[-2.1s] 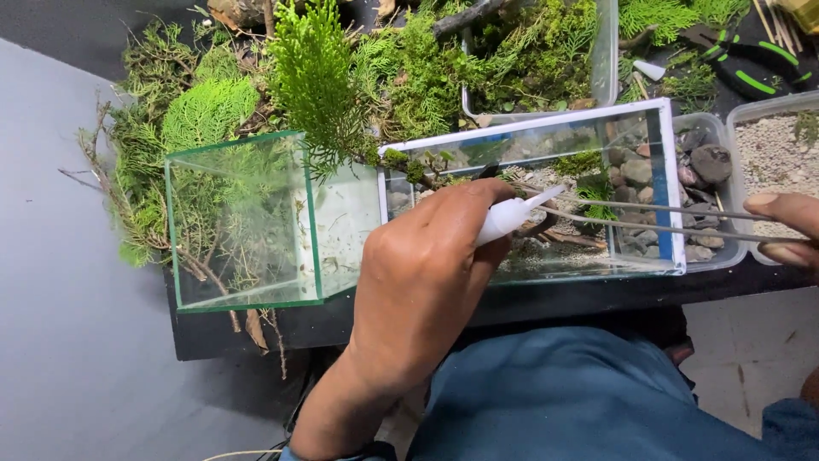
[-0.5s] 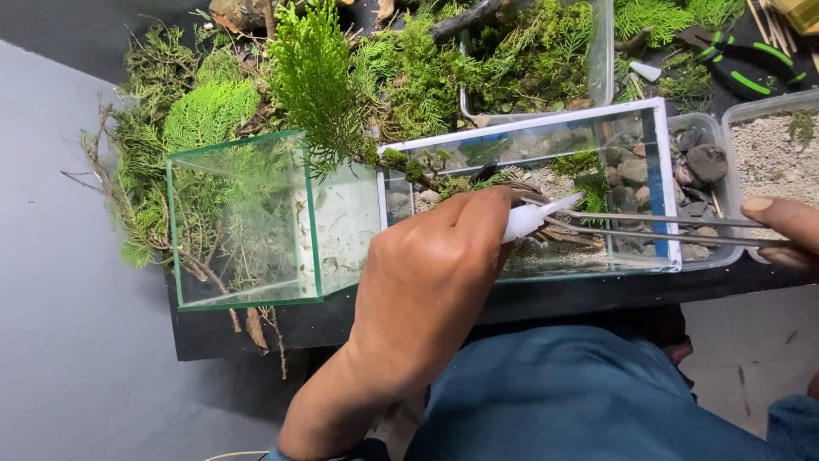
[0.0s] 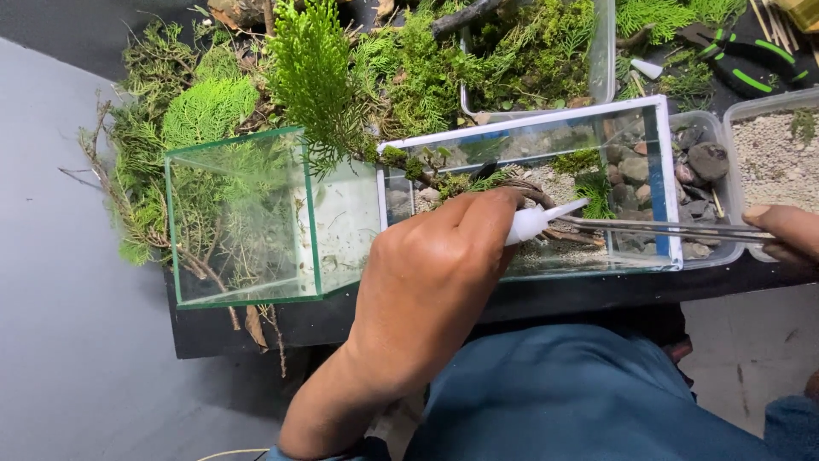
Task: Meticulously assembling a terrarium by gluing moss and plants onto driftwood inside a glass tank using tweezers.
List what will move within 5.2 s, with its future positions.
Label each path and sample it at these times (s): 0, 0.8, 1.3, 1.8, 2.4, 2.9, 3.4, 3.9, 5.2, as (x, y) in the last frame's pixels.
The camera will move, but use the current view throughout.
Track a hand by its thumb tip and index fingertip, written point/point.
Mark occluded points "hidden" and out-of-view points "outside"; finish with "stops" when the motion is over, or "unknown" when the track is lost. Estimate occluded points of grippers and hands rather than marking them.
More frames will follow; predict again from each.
small white glue bottle: (530, 224) (422, 255) (335, 304) (328, 291) (331, 284) (333, 283) (337, 309) (339, 311) (345, 315)
long metal tweezers: (661, 236) (628, 248) (590, 253) (537, 246) (519, 245) (679, 266) (680, 174) (681, 40) (596, 25)
left hand: (508, 225)/(510, 213) (455, 248)/(448, 231) (396, 263)/(377, 261) (385, 254)/(370, 249) (388, 251)/(374, 247) (390, 252)/(374, 247) (394, 285)/(376, 265) (393, 282)/(380, 264) (404, 285)/(386, 265)

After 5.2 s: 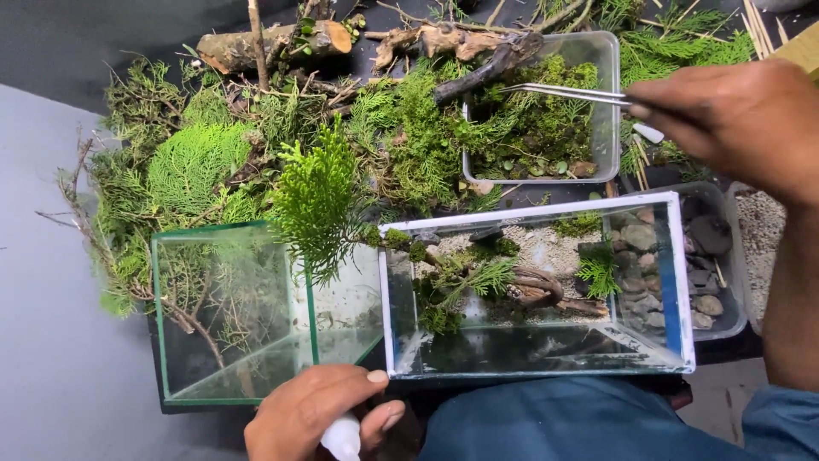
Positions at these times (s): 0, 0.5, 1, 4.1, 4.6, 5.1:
small white glue bottle: (342, 437) (340, 432) (371, 393) hidden hidden hidden
long metal tweezers: (595, 97) (693, 87) hidden hidden (665, 274) (658, 277)
small moss clump: hidden (605, 79) hidden hidden (543, 290) (539, 294)
left hand: (404, 395)/(385, 373) (398, 400)/(384, 376) (413, 397)/(390, 361) (425, 354)/(440, 351) (442, 341)/(451, 342) (449, 336)/(457, 345)
right hand: (639, 120)/(622, 90) (758, 136)/(725, 124) unknown

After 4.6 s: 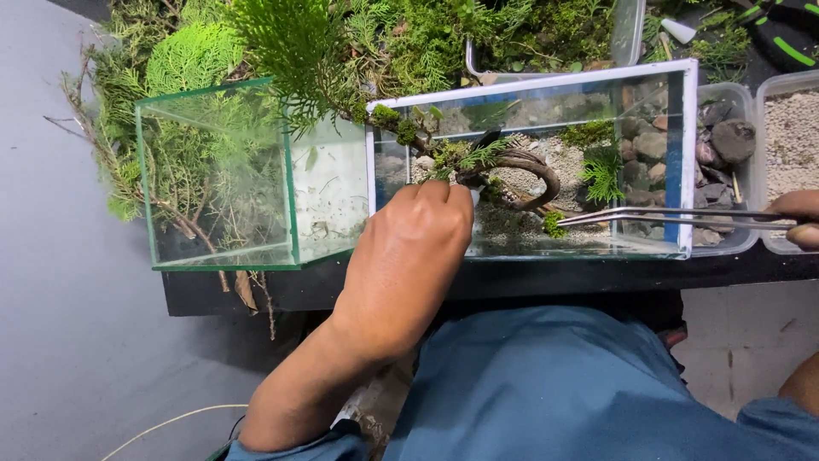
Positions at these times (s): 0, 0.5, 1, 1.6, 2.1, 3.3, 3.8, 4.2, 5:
small white glue bottle: hidden hidden hidden (426, 245) (399, 245) (397, 249) stops
long metal tweezers: (685, 218) (677, 219) (672, 220) (654, 210) (606, 203) (602, 204) (604, 206) (611, 207) (614, 205)
small moss clump: (553, 224) (548, 225) (541, 226) (521, 198) (491, 187) (487, 189) stops
left hand: (439, 227)/(447, 227) (446, 222)/(453, 230) (448, 224)/(451, 232) (425, 269)/(411, 249) (397, 263)/(389, 238) (399, 266)/(394, 244) stops
right hand: (780, 235)/(756, 216) (780, 237)/(752, 226) (772, 237)/(743, 225) (742, 233)/(723, 201) (695, 268)/(670, 190) (761, 341)/(651, 186) (677, 254)/(655, 190) (779, 399)/(667, 194) (795, 403)/(676, 195)

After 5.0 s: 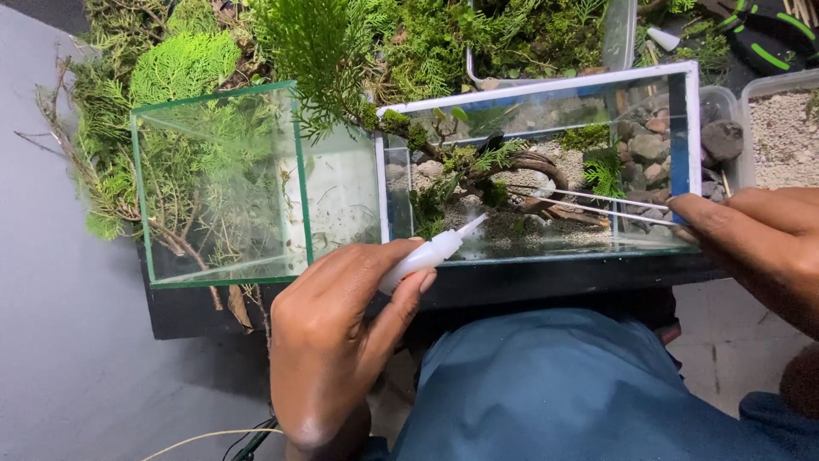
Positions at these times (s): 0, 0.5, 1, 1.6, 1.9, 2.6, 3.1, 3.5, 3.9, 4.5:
small white glue bottle: (426, 256) (425, 259) (427, 258) (426, 260) (427, 263) (424, 266) (420, 256) (389, 265) (340, 265) (335, 333)
long metal tweezers: (614, 206) (608, 204) (613, 208) (616, 204) (607, 201) (602, 202) (668, 204) (795, 62) (773, 31) (775, 21)
left hand: (427, 275)/(416, 250) (424, 278)/(417, 255) (423, 279)/(416, 253) (424, 280)/(414, 254) (427, 283)/(416, 257) (423, 285)/(416, 259) (416, 276)/(407, 246) (386, 285)/(357, 252) (378, 283)/(340, 232) (377, 314)/(353, 310)
right hand: (800, 390)/(677, 194) (782, 393)/(660, 182) (802, 384)/(675, 195) (781, 406)/(674, 188) (763, 401)/(666, 181) (709, 260)/(655, 192) (757, 227)/(733, 202) (818, 157)/(772, 112) (789, 95)/(772, 67) (779, 89)/(762, 67)

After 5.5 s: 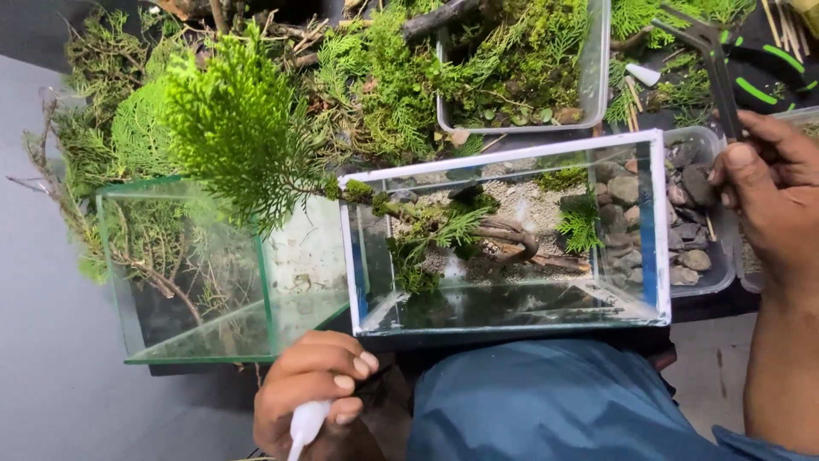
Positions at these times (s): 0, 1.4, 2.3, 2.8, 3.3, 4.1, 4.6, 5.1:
small white glue bottle: (307, 421) (402, 329) (405, 327) (407, 325) (407, 326) (406, 305) (406, 307) (415, 307)
long metal tweezers: (719, 77) (589, 32) (585, 63) (600, 50) (599, 52) (710, 50) (672, 54) (631, 47)
green conifer sprig: hidden (495, 34) (484, 57) (484, 57) (484, 57) hidden hidden hidden
left hand: (347, 403)/(344, 387) (434, 304)/(418, 303) (436, 305)/(418, 306) (436, 303)/(420, 304) (436, 305)/(421, 304) (437, 314)/(412, 283) (437, 311)/(418, 284) (445, 291)/(425, 282)
right hand: (733, 148)/(736, 116) (632, 56)/(633, 30) (618, 88)/(615, 45) (636, 80)/(641, 34) (638, 74)/(631, 40) (793, 92)/(754, 94) (721, 81)/(719, 41) (664, 68)/(666, 33)

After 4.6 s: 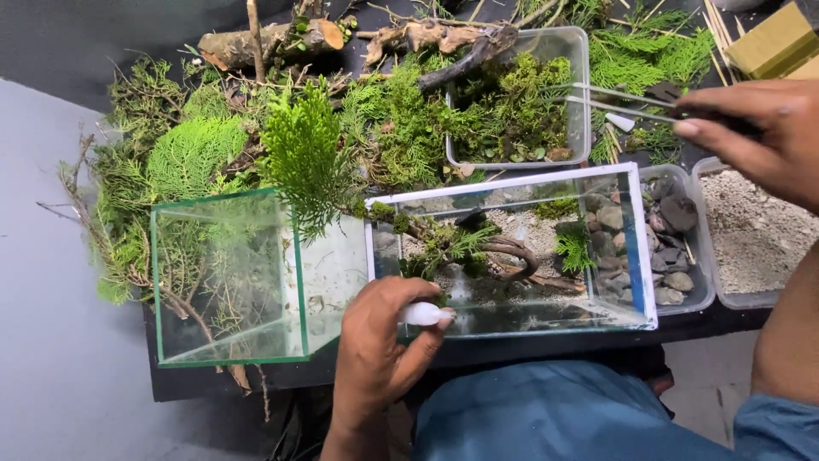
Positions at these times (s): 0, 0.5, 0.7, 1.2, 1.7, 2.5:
long metal tweezers: (640, 108) (606, 102) (611, 106) (592, 124) (606, 97) (551, 115)
left hand: (449, 318)/(432, 293) (455, 300)/(437, 293) stops
right hand: (680, 130)/(676, 98) (634, 119)/(634, 91) (638, 118)/(640, 93) (623, 141)/(619, 112) (639, 115)/(639, 87) (574, 127)/(570, 105)

